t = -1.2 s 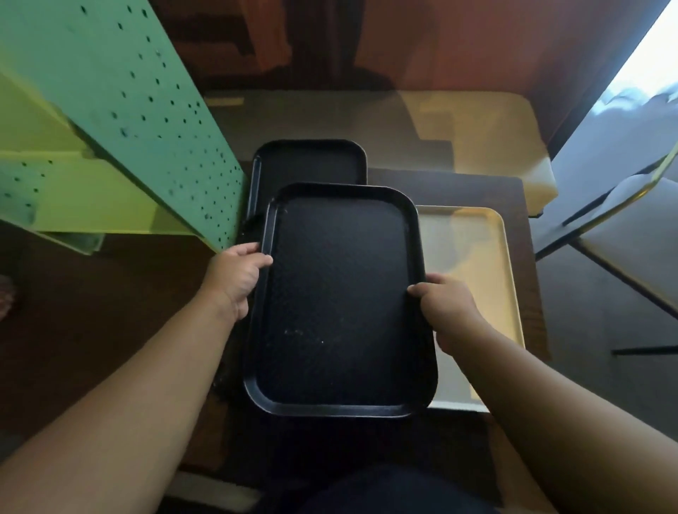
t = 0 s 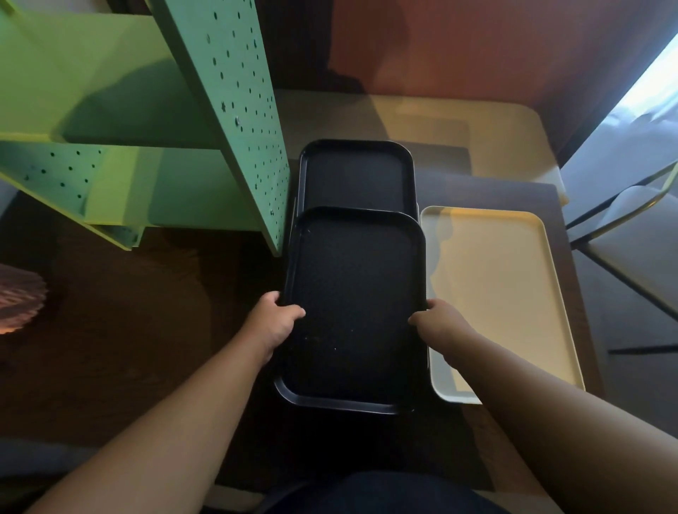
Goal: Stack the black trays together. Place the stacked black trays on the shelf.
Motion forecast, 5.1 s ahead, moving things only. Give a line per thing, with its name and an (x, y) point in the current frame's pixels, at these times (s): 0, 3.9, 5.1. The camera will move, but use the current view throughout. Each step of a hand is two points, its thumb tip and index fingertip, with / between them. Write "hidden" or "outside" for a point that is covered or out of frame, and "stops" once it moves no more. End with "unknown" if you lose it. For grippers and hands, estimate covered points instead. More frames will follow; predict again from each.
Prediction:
black tray: (354, 307) (381, 206) (434, 98)
left hand: (306, 309)/(280, 291) (302, 247)/(301, 221) unknown
right hand: (415, 321)/(412, 313) (475, 251)/(481, 223) unknown

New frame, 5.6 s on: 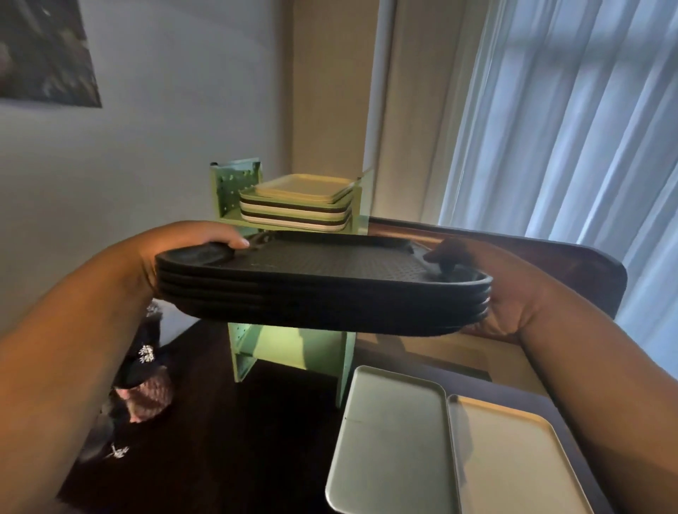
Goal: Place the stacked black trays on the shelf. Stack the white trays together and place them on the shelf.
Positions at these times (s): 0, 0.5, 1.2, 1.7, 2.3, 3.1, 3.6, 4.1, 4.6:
black tray: (350, 296) (271, 290) (286, 300) (294, 283) (299, 273) (299, 280) stops
off-white tray with a dark mark: (394, 443) (394, 443) (394, 443) (394, 443) (394, 443) (394, 443) (398, 440) (414, 424) (525, 489)

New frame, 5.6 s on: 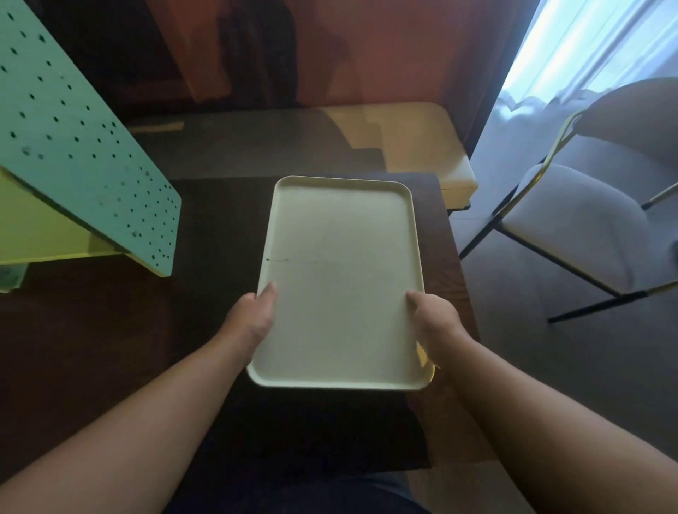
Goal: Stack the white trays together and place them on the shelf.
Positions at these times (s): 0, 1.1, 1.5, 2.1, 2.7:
off-white tray with a dark mark: (341, 278) outside outside outside outside
cream white tray: (344, 282) (96, 414) (26, 385) outside (21, 287)
left hand: (273, 274)/(274, 302) outside unknown
right hand: (408, 294)/(402, 305) (121, 408)/(76, 480) unknown

